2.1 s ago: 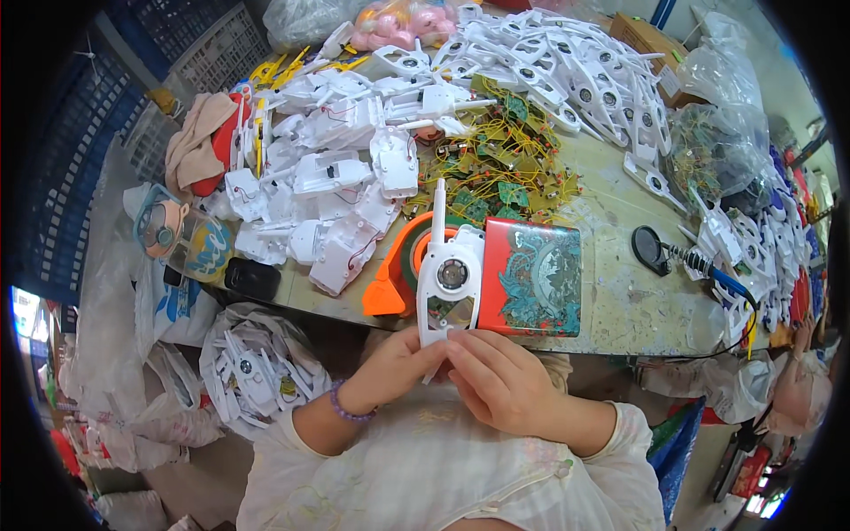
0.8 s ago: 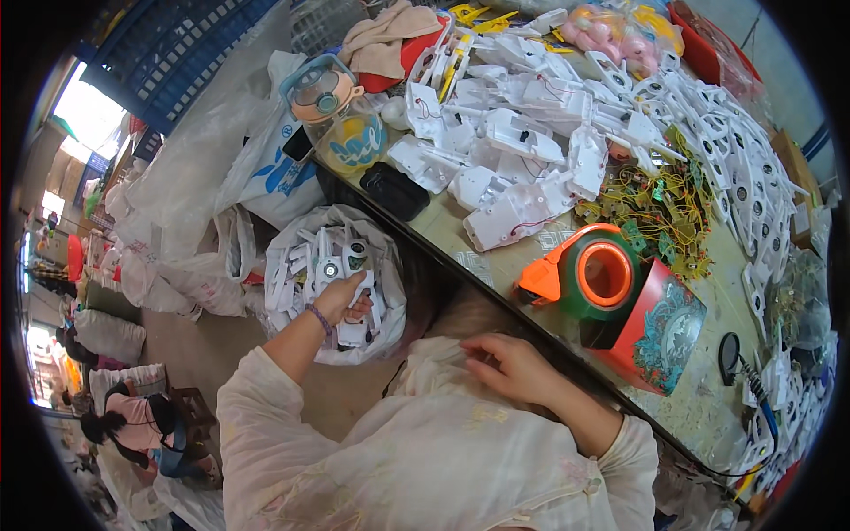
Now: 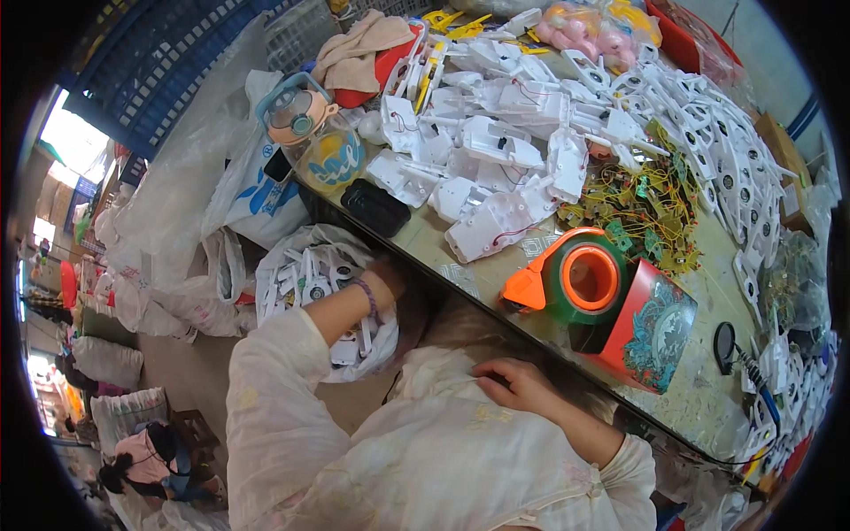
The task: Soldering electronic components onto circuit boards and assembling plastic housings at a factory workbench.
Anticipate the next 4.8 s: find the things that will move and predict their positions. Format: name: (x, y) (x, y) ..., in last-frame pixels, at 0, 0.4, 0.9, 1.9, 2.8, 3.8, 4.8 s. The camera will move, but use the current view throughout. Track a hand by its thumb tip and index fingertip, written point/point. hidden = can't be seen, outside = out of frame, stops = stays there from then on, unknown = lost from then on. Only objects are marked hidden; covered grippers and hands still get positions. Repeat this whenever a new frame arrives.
white back housing with wires: (531, 102) (531, 102) (520, 96) (587, 274) (600, 299) stops
white front housing with speaker: hidden hidden hidden hidden (685, 128) (663, 341) (682, 339)
left hand: (386, 292)/(389, 286) (388, 250)/(394, 239) (504, 87)/(514, 78) (578, 306)/(598, 301) (592, 298)/(616, 260) (643, 197)/(644, 194) (613, 149)/(610, 140)
right hand: (478, 385)/(474, 370) (480, 382)/(477, 365) (493, 378)/(490, 359) (718, 247)/(717, 235) (720, 184)/(710, 179) (645, 376)/(653, 376) (670, 352)/(679, 350)

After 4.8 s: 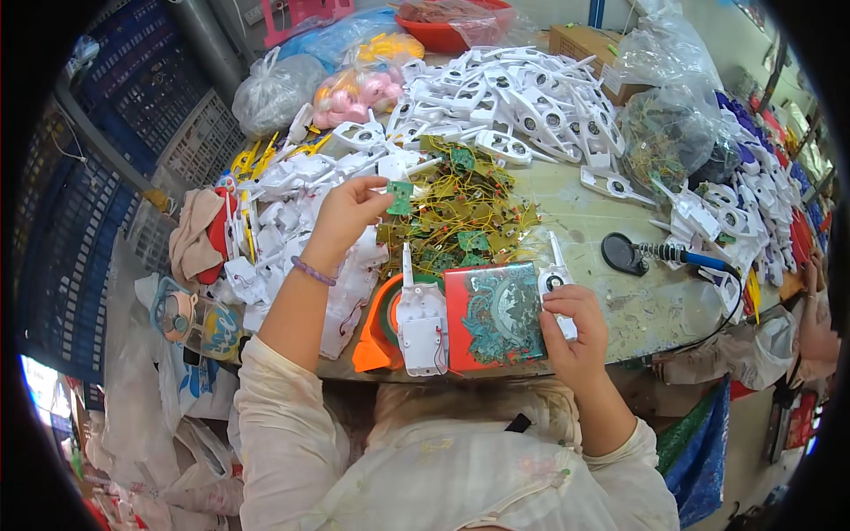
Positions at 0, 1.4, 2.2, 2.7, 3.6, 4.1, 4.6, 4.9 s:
green circuit board with yellow wire: (398, 198) (468, 281) (516, 262) (478, 314) stops
left hand: (391, 195)/(390, 187) (452, 290)/(456, 266) (428, 332)/(445, 311) (425, 374)/(450, 356) (426, 377)/(446, 347) (439, 359)/(446, 346) (461, 356)/(460, 340) (456, 362)/(456, 343)
right hand: (544, 314)/(547, 308) (480, 284)/(473, 258) (525, 266)/(525, 247) (495, 310)/(493, 297) (455, 393)/(436, 377) (477, 383)/(462, 363) (488, 349)/(492, 334) (491, 351)/(492, 339)

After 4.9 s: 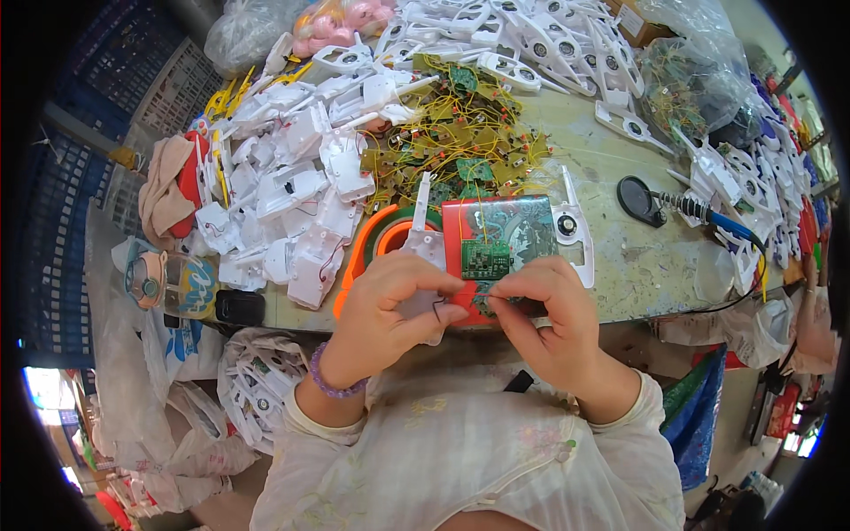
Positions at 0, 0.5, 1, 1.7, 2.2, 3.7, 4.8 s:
blue and black soldering iron: (720, 219) (720, 219) (720, 219) (720, 219) (732, 226) (587, 359) (576, 370)
left hand: (455, 314)/(456, 292) (443, 309)/(448, 295) (451, 284)/(444, 274) (453, 309)/(450, 298) (446, 310)/(447, 294) (463, 301)/(460, 293) (464, 299)/(463, 290)
right hand: (496, 302)/(500, 290) (488, 375)/(479, 361) (479, 367)/(476, 352) (706, 259)/(722, 256) (745, 219)/(744, 217) (619, 443)/(632, 389) (593, 455)/(613, 406)

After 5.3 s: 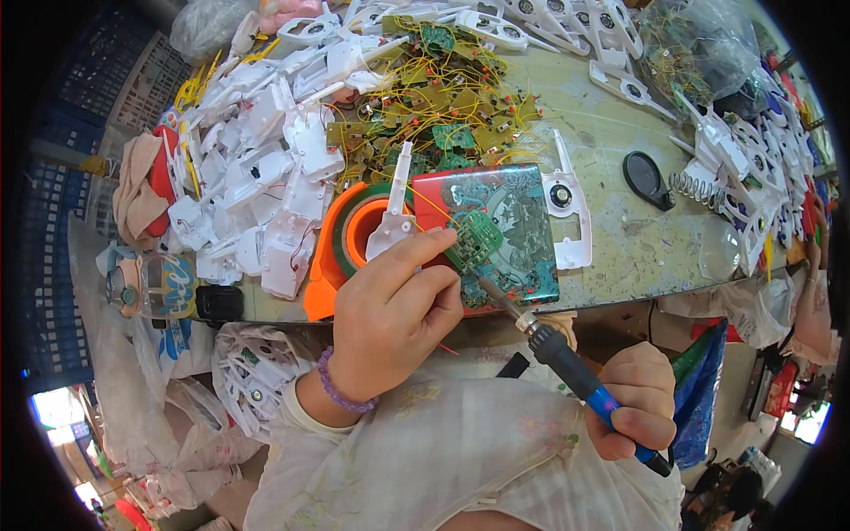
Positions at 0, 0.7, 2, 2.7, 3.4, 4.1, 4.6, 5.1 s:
green circuit board with yellow wire: (471, 240) (468, 244) (463, 256) stops
blue and black soldering iron: (574, 373) (634, 338) (605, 353) (588, 356) (584, 353) stops
left hand: (444, 284)/(443, 277) (425, 338)/(437, 329) (433, 297)/(431, 287) (432, 299)/(431, 289) (437, 295)/(436, 288) stops
right hand: (590, 469)/(621, 417) (679, 427)/(681, 378) (675, 428)/(667, 380) (656, 432)/(651, 380) (656, 423)/(646, 376) (632, 429)/(636, 389) stops

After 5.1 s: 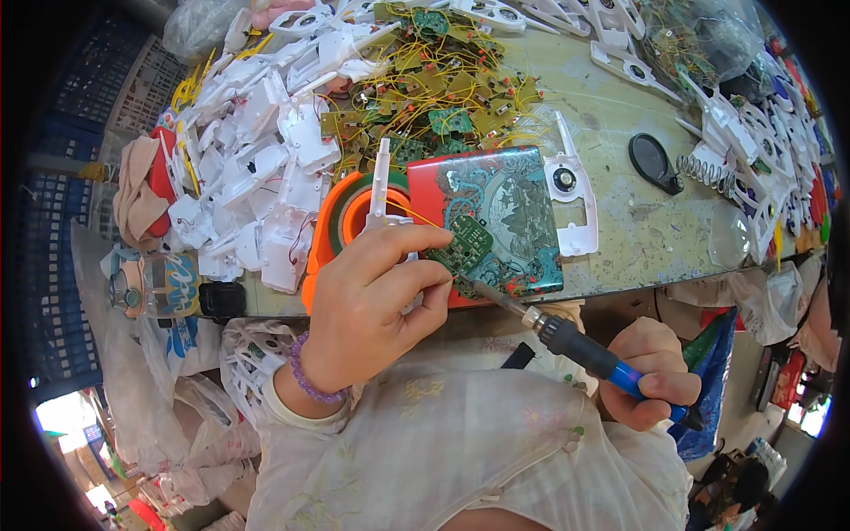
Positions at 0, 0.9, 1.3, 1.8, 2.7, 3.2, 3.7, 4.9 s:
blue and black soldering iron: (586, 352) (586, 354) (584, 353) (587, 346) (617, 344) (788, 254) (743, 194) (749, 202)
right hand: (644, 424)/(646, 381) (644, 431)/(645, 385) (644, 426)/(646, 382) (657, 414)/(648, 369) (683, 413)/(670, 369) (822, 285)/(807, 275) (744, 186)/(750, 186) (599, 272)/(615, 248)

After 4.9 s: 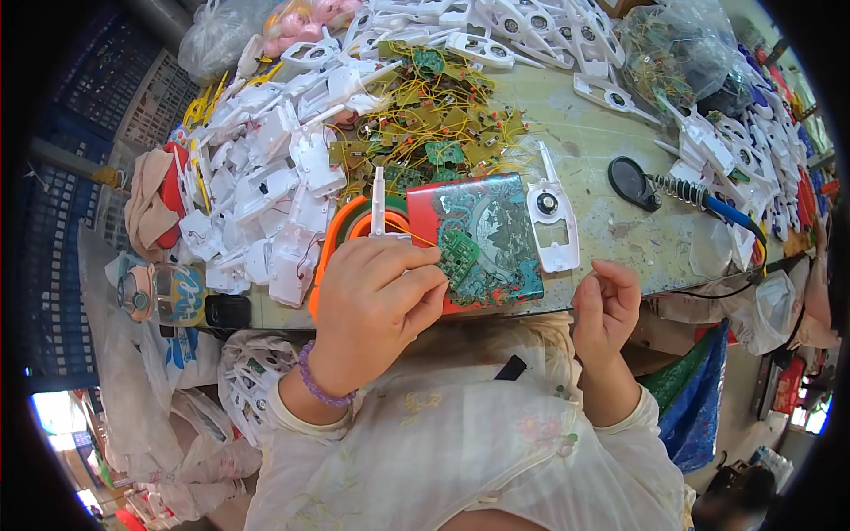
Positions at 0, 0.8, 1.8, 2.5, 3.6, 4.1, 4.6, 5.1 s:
blue and black soldering iron: (719, 207) (723, 200) (581, 317) (575, 320) (568, 328) stops
left hand: (433, 286)/(434, 274) (440, 295)/(440, 286) (433, 306)/(441, 289) stops
right hand: (580, 285)/(593, 262) (726, 190)/(724, 185) (655, 363)/(633, 339) (648, 379)/(629, 347) (630, 399)/(616, 363) (624, 389)/(609, 358) (631, 392)/(614, 359) (625, 396)/(612, 361)

